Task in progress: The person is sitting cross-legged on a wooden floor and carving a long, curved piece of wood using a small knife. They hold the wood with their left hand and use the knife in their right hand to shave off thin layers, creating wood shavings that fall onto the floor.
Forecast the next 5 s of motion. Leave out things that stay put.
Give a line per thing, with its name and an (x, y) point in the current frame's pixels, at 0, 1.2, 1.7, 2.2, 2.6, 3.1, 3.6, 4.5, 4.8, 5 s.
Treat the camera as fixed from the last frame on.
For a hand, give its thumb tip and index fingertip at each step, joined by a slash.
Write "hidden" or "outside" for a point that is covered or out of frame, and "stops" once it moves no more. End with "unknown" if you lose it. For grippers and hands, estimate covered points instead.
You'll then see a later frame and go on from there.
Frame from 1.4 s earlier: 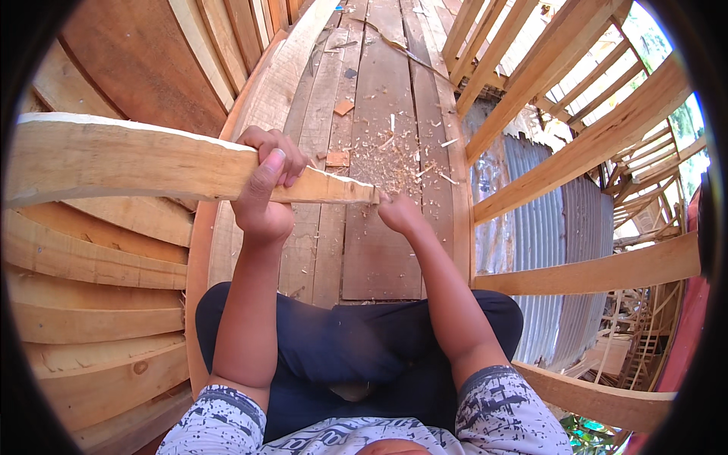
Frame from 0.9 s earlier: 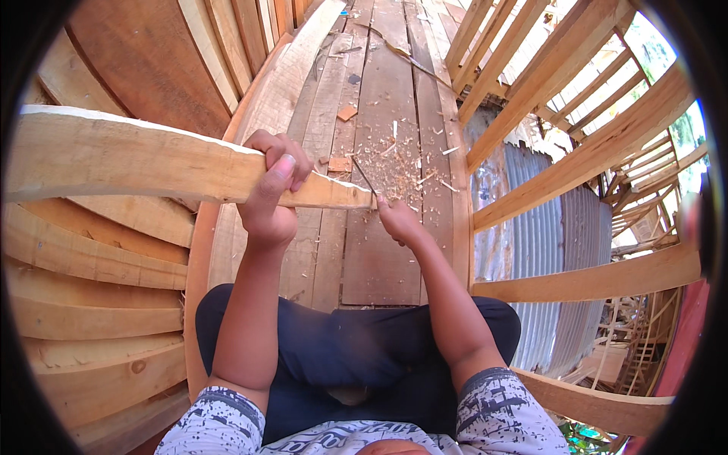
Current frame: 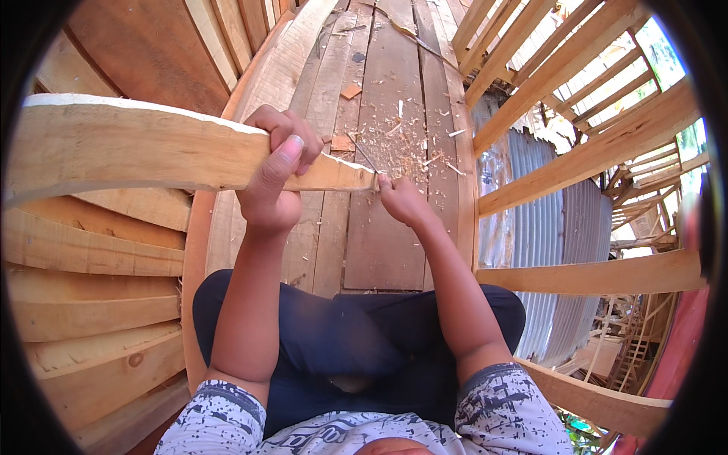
long tapered wooden piece: (205, 155) (236, 157) (230, 158) (219, 160) (213, 160) (212, 155) (214, 160) (209, 166) (223, 168) (224, 165)
small carving knife: (369, 160) (379, 178) (376, 179) (360, 172) (372, 176) (375, 170) (358, 170) (352, 169) (376, 178) (374, 172)
left hand: (296, 145)/(281, 153) (291, 147)/(274, 153) (290, 148)/(273, 155) (291, 152)/(271, 159) (296, 150)/(279, 157) (294, 154)/(279, 159) (292, 152)/(277, 160) (290, 161)/(271, 165) (291, 178)/(274, 173) (285, 175)/(270, 167)
right hand: (379, 179)/(390, 197) (383, 173)/(390, 197) (382, 176)/(390, 196) (368, 172)/(380, 196) (377, 175)/(393, 196) (384, 177)/(390, 201) (365, 172)/(378, 201) (357, 175)/(373, 200) (385, 181)/(391, 197) (379, 173)/(379, 193)

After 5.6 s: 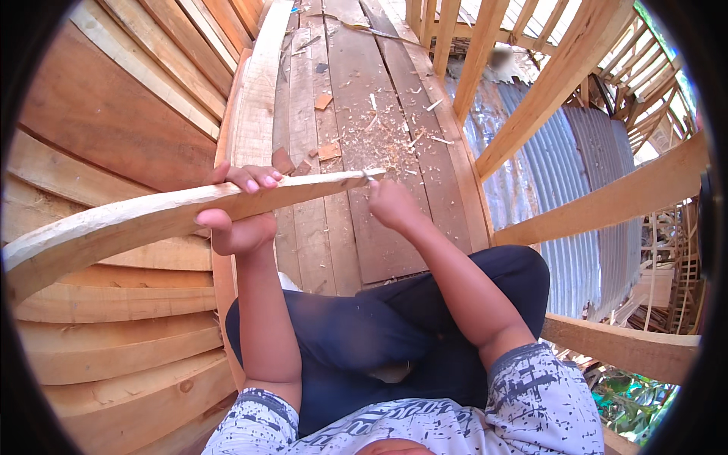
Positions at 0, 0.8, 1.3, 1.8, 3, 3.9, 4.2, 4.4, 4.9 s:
long tapered wooden piece: (193, 209) (183, 220) (190, 222) (188, 217) (193, 213) (194, 211) (198, 212) (201, 209) (205, 219)
small carving knife: (367, 176) (342, 180) (356, 181) (336, 179) (352, 175) (351, 175) (362, 174) (367, 173) (356, 178)
left hand: (196, 236)/(218, 162) (198, 221)/(231, 196) (206, 221)/(233, 200) (205, 210)/(231, 195) (208, 207)/(229, 193) (225, 192)/(229, 193) (225, 189)/(227, 192) (235, 194)/(229, 197) (231, 228)/(230, 190)
right hand: (362, 183)/(368, 198) (349, 178)/(355, 194) (363, 185)/(370, 194) (343, 178)/(350, 195) (359, 176)/(365, 195) (363, 176)/(370, 191) (364, 176)/(373, 192) (371, 174)/(380, 192) (364, 181)/(372, 194)

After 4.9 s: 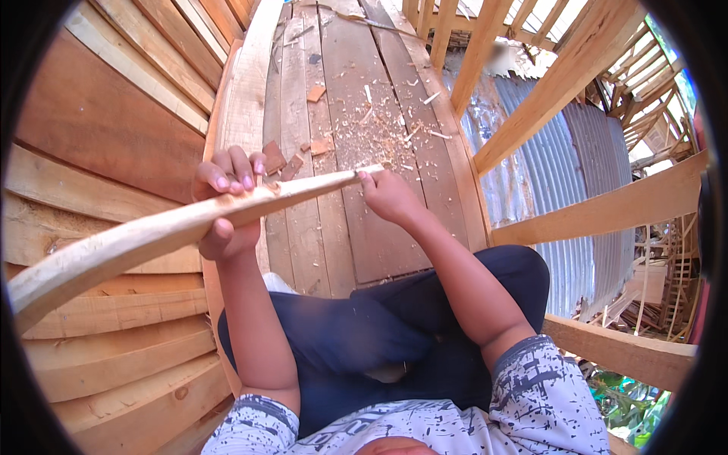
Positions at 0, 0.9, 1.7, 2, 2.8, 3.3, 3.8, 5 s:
long tapered wooden piece: (193, 222) (148, 196) (181, 188) (189, 191) (192, 192) (201, 190) (200, 199) (191, 190)
small carving knife: (356, 173) (361, 167) (358, 153) (356, 160) (352, 156) (359, 155) (350, 162) (360, 149)
left hand: (222, 233)/(221, 188) (224, 213)/(234, 172) (221, 215)/(220, 163) (223, 221)/(221, 165) (254, 145)/(225, 162) (258, 146)/(230, 161) (252, 150)/(224, 165) (257, 146)/(232, 159)
right hand: (365, 176)/(371, 190) (372, 174)/(378, 188) (360, 168)/(364, 186) (366, 169)/(369, 189) (358, 170)/(364, 188) (366, 164)/(369, 181) (360, 170)/(362, 189) (363, 158)/(366, 176)

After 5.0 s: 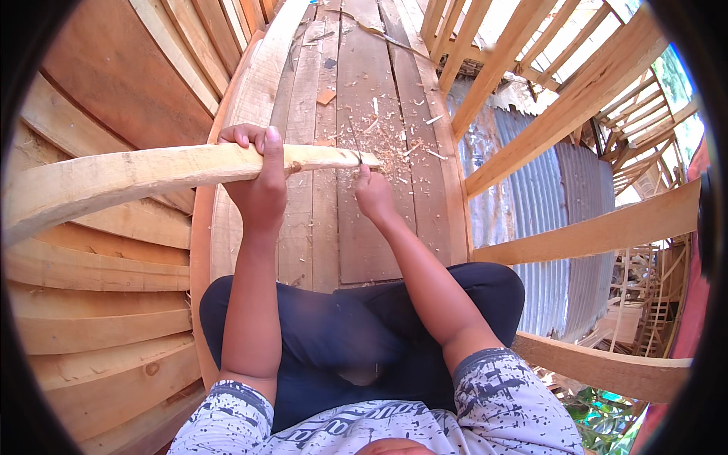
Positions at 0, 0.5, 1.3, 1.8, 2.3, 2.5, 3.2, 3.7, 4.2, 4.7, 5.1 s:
long tapered wooden piece: (205, 164) (208, 166) (204, 171) (204, 171) (210, 166) (199, 168) (220, 166) (218, 137) (215, 123) (213, 165) (227, 184)
small carving knife: (359, 157) (361, 158) (346, 161) (354, 161) (382, 175) (372, 151) (346, 151) (333, 144) (358, 165) (313, 148) (313, 153)
left hand: (275, 134)/(250, 142) (280, 134)/(255, 140) (268, 137)/(244, 145) (269, 133)/(243, 142) (278, 133)/(251, 141) (282, 141)/(249, 140) (306, 127)/(285, 101) (262, 100)/(264, 121) (277, 115)/(235, 108) (255, 129)/(258, 140) (268, 173)/(260, 188)
right hand: (362, 166)/(361, 184) (366, 167)/(368, 183) (354, 171)/(354, 187) (359, 170)/(360, 191) (381, 176)/(383, 195) (374, 156)/(375, 178) (347, 159)/(344, 177) (344, 163)/(342, 182) (360, 173)/(358, 194) (329, 158)/(333, 186) (341, 155)/(343, 190)

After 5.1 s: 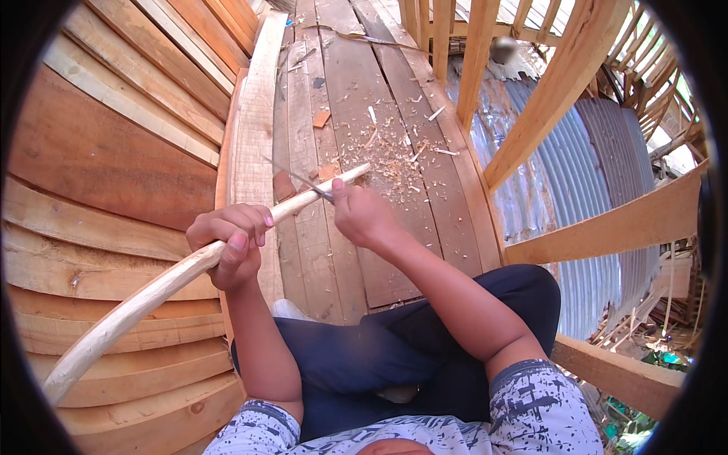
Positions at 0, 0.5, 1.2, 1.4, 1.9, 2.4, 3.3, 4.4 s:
long tapered wooden piece: (207, 256) (224, 269) (206, 261) (212, 263) (218, 263) (220, 269) (225, 264) (205, 262)
small carving knife: (309, 184) (327, 187) (301, 198) (324, 190) (353, 175) (338, 186) (349, 179) (348, 183)
left hand: (240, 239)/(241, 250) (274, 261)/(262, 265) (247, 254)/(241, 259) (258, 255)/(249, 259) (270, 255)/(259, 261) (272, 260)/(257, 264) (275, 256)/(260, 260) (249, 255)/(243, 260)
right hand: (337, 181)/(350, 214) (350, 185)/(350, 212) (337, 189)/(348, 219) (346, 185)/(348, 211) (374, 180)/(374, 205) (364, 182)/(364, 205) (365, 178)/(366, 201) (367, 184)/(372, 206)

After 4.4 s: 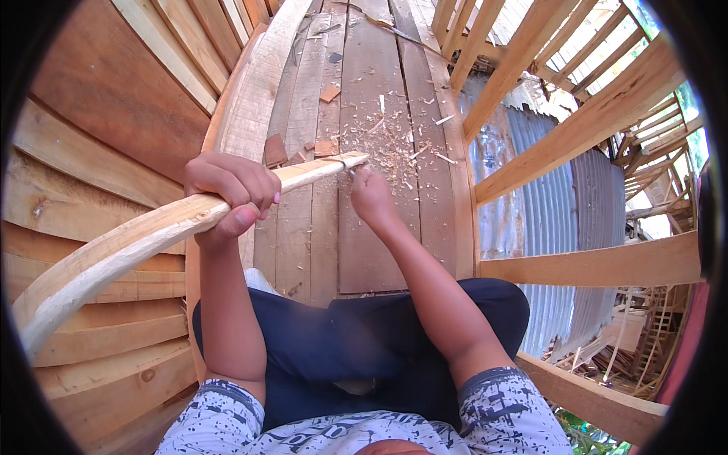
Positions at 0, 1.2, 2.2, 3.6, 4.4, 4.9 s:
long tapered wooden piece: (199, 213) (195, 202) (185, 191) (188, 210) (190, 203) (189, 214)
small carving knife: (344, 165) (323, 161) (324, 158) (303, 165) (349, 158) (336, 165)
left hand: (256, 214)/(240, 220) (234, 193)/(229, 206) (216, 181)/(215, 194) (233, 217)/(221, 219) (239, 217)/(228, 219) (238, 220)/(227, 222)
right hand: (364, 170)/(361, 193) (331, 169)/(338, 196) (333, 166)/(337, 189) (317, 175)/(329, 201) (356, 172)/(361, 194) (350, 176)/(358, 198)

